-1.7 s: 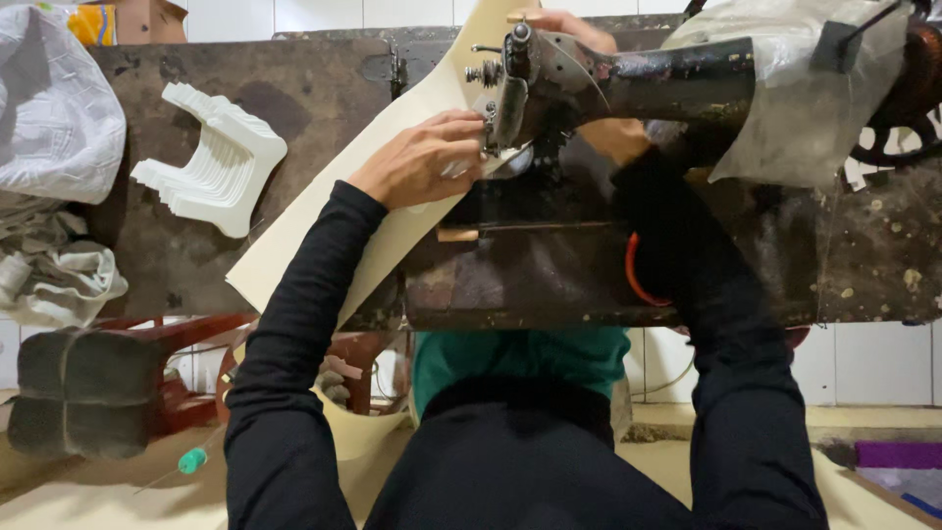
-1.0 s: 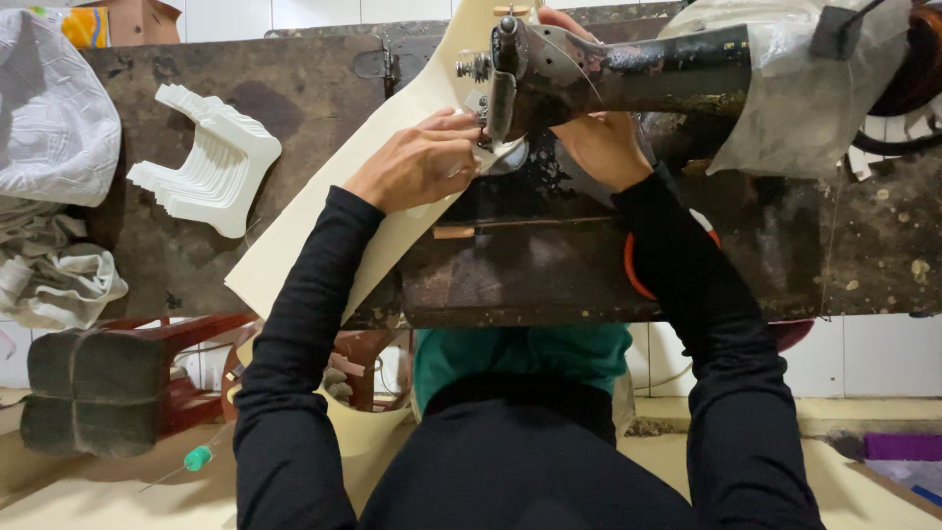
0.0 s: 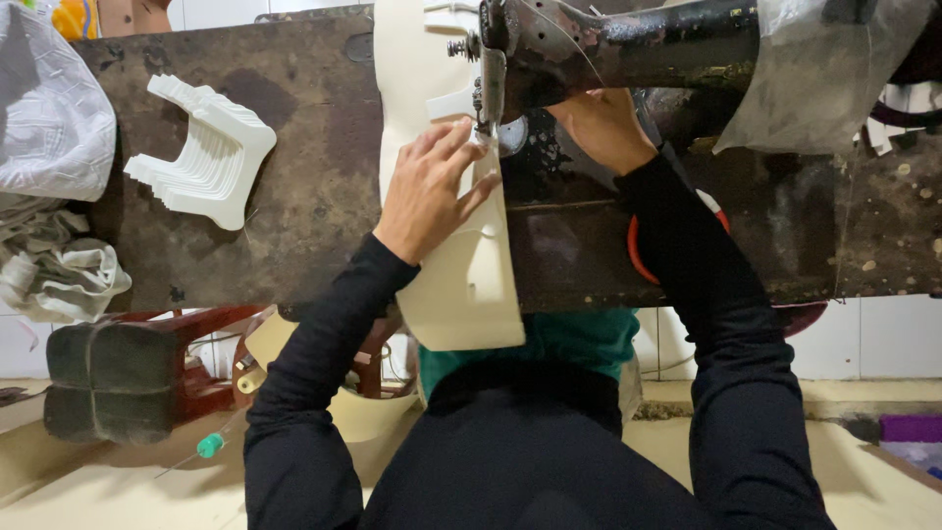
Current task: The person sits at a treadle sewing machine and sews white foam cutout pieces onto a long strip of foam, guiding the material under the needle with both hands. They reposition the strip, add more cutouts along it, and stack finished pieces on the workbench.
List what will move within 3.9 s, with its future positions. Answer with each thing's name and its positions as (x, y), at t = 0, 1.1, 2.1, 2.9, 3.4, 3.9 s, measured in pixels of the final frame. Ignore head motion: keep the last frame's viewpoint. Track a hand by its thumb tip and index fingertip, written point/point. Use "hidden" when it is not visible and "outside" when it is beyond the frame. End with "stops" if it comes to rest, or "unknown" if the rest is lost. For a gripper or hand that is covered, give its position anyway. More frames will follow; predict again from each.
long cream foam strip: (419, 96) (426, 143) (422, 137) (444, 202) (449, 198) (441, 172)
white U-shaped foam cutout: (474, 147) (480, 162) (487, 158) (480, 136) (474, 112) (471, 99)
left hand: (493, 179)/(478, 156) (502, 210)/(494, 168) (491, 204)/(489, 161) (478, 164)/(461, 126) (469, 150)/(471, 119) (461, 129)/(469, 119)
right hand: (540, 105)/(535, 98) (523, 258)/(534, 177) (524, 170)/(507, 148) (522, 167)/(507, 147) (528, 136)/(522, 125) (539, 103)/(533, 79)

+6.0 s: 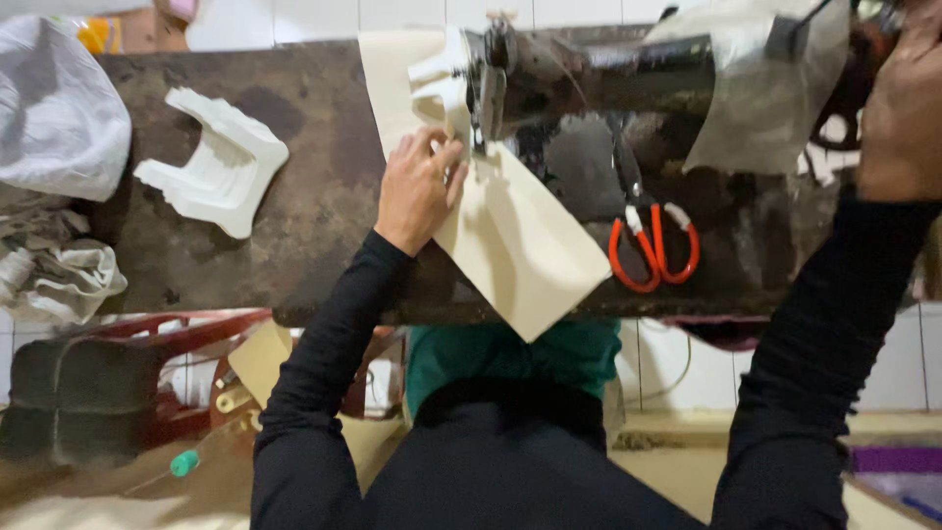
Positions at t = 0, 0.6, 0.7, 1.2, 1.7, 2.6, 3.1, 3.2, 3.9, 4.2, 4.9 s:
long cream foam strip: (478, 199) (459, 176) (459, 176) (466, 187) (449, 176) (443, 186) (440, 175) (441, 174) (426, 160) (424, 116) (421, 113)
white U-shaped foam cutout: (459, 118) (469, 96) stops
white U-shaped foam cutout: hidden hidden hidden (267, 138) (489, 193) (485, 204) (483, 192) (482, 190) (471, 184) (471, 164) (471, 163)
left hand: (462, 167)/(458, 151) (378, 178)/(353, 150) (324, 176)/(297, 155) (288, 168)/(271, 174) (480, 201)/(478, 180) (468, 181)/(479, 164) (494, 186)/(480, 163) (494, 187)/(480, 164) (476, 184)/(475, 159) (461, 179)/(465, 159) (460, 175)/(467, 158)
right hand: (933, 23)/(927, 42) (574, 147)/(572, 130) (517, 111)/(507, 104) (534, 223)/(530, 132) (508, 256)/(508, 177) (498, 276)/(503, 181) (876, 51)/(913, 19) (926, 10)/outside (876, 75)/(874, 59) (523, 56)/(509, 25) (526, 118)/(521, 84)

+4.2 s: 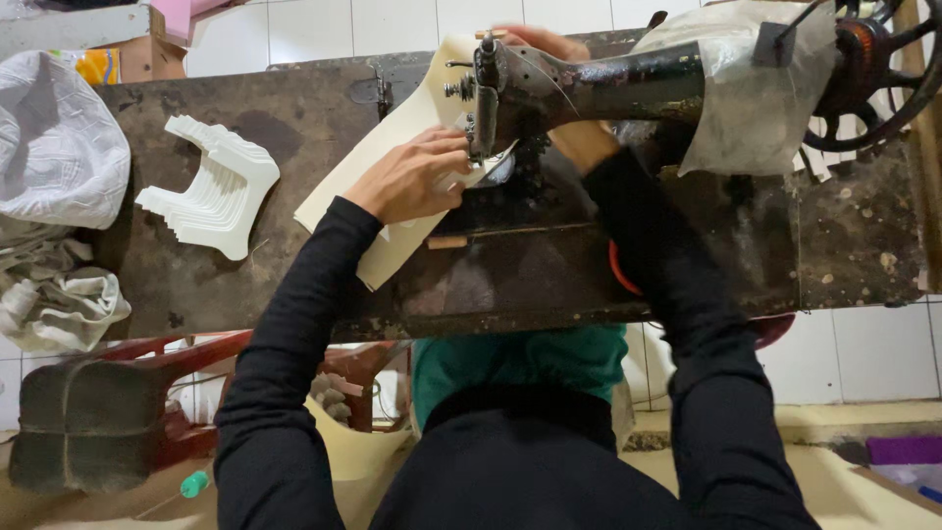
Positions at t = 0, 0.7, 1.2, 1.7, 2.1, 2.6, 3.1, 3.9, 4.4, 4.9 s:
long cream foam strip: (419, 132) (416, 129) (418, 131) (423, 156) (420, 172) (422, 170) (419, 168) (420, 141) (416, 122) (417, 110)
white U-shaped foam cutout: (468, 177) (468, 174) (467, 177) (477, 194) (490, 203) (491, 206) (490, 204) (482, 185) (477, 166) (471, 143)
left hand: (458, 192)/(462, 172) (457, 188)/(463, 171) (463, 191)/(459, 176) (482, 208)/(467, 184) (484, 212)/(471, 179) (488, 232)/(491, 195) (486, 235)/(482, 203) (472, 214)/(467, 179) (464, 189)/(453, 154) (455, 176)/(460, 154)
right hand: (514, 70)/(499, 41) (520, 130)/(514, 97) (521, 138)/(517, 117) (517, 144)/(514, 121) (516, 193)/(517, 146) (502, 275)/(502, 192) (512, 208)/(503, 175) (509, 196)/(493, 179) (508, 195)/(492, 180) (517, 157)/(532, 161)

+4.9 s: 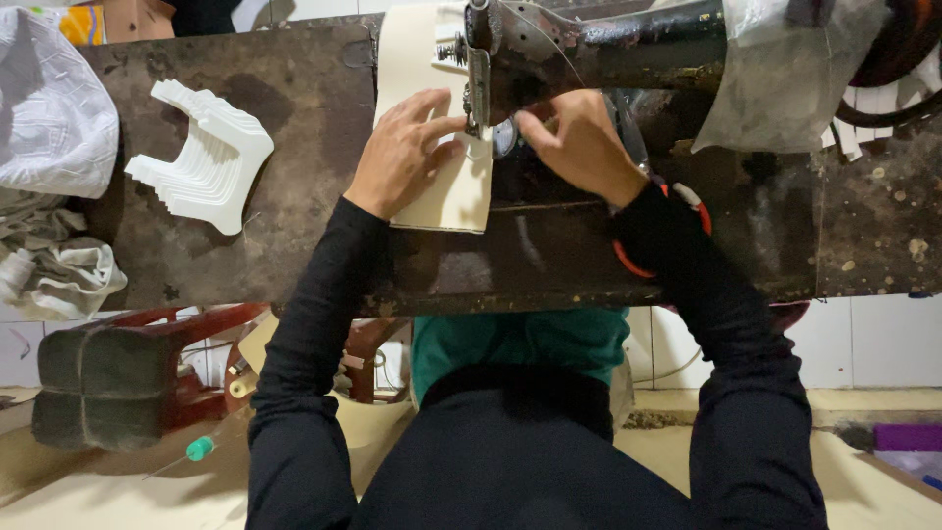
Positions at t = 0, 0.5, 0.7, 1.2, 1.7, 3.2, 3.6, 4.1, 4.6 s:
long cream foam strip: (417, 74) (417, 67) (408, 75) (383, 111) (383, 117) (424, 113) (388, 95) (436, 130) (531, 249)
white U-shaped foam cutout: (468, 110) (460, 95) (458, 98) (439, 114) (443, 115) (454, 285) stops
left hand: (456, 146)/(461, 123) (452, 132)/(462, 119) (452, 143)/(456, 120) (464, 163)/(452, 144) (461, 168)/(453, 155) (386, 56)/(321, 9) (412, 154)/(349, 84) (388, 174)/(346, 111) (457, 419)/(469, 367)
right hand: (523, 127)/(539, 132) (521, 109)/(515, 97) (521, 112)/(514, 98) (536, 97)/(521, 85) (528, 101)/(522, 95) (541, 16)/outside (502, 188)/(516, 134) (585, 200)/(580, 185) (628, 193)/(612, 174)

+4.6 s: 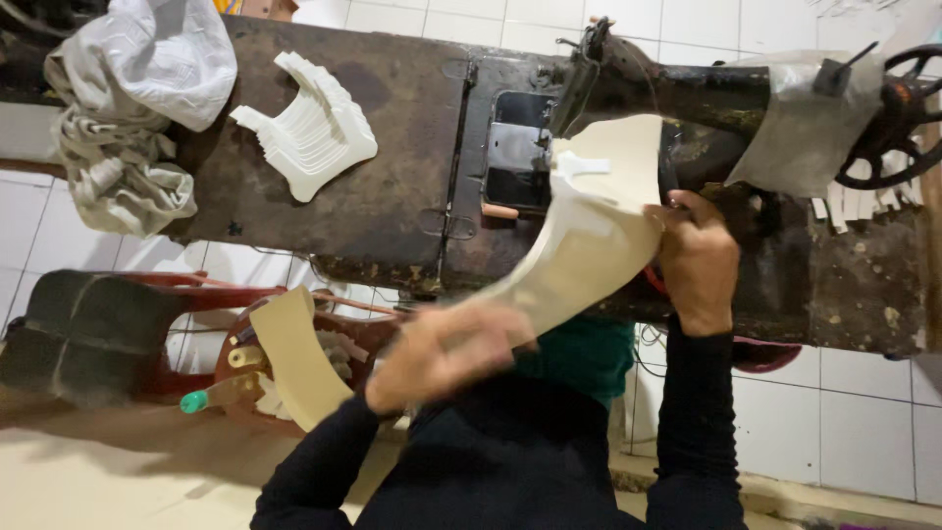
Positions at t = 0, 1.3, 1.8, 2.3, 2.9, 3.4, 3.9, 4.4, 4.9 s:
long cream foam strip: (581, 250) (562, 323) (552, 315) (534, 362) (525, 362) (521, 323) (521, 309) (520, 320) (520, 321)
white U-shaped foam cutout: hidden hidden hidden hidden hidden hidden (313, 143) (529, 216) (545, 211)
black spoked sewing machine handwheel: (901, 118) (904, 124) (904, 118) hidden hidden (883, 133) stops
left hand: (502, 378)/(519, 334) (492, 233)/(477, 237) (480, 219)/(467, 218) (499, 238)/(509, 225) (494, 238)/(499, 223) (465, 191)/(465, 168) (344, 163)/(326, 153) (526, 224)/(520, 202) (501, 188)/(495, 181)
right hand: (661, 227)/(651, 208) (933, 90)/outside (905, 147)/outside (534, 277)/(550, 256) (532, 260)/(549, 242) (531, 241)/(537, 200) (535, 237)/(544, 197) (556, 233)/(558, 194) (530, 261)/(542, 213)

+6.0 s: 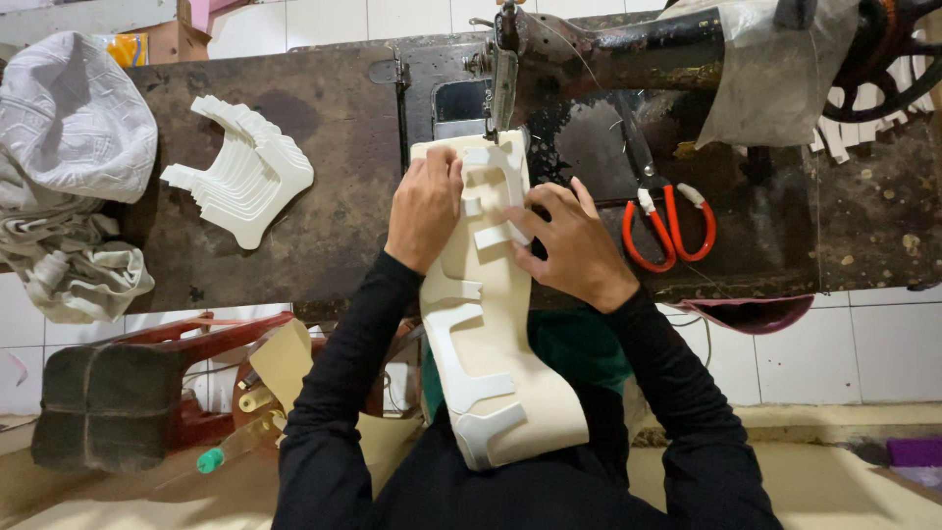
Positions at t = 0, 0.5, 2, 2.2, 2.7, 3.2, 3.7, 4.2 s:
long cream foam strip: (497, 324) (505, 325) (509, 324) (511, 325) (509, 322) (488, 315) (482, 309) (420, 277)
white U-shaped foam cutout: (512, 191) (513, 200) (508, 191) (509, 192) (512, 180) (503, 173) (501, 175) (474, 174)
left hand: (462, 166)/(454, 162) (470, 176)/(461, 159) (470, 189)/(478, 159) (468, 193)/(476, 159) (519, 194)/(508, 151) (520, 195)/(505, 153) (517, 197)/(506, 155) (477, 196)/(493, 161)

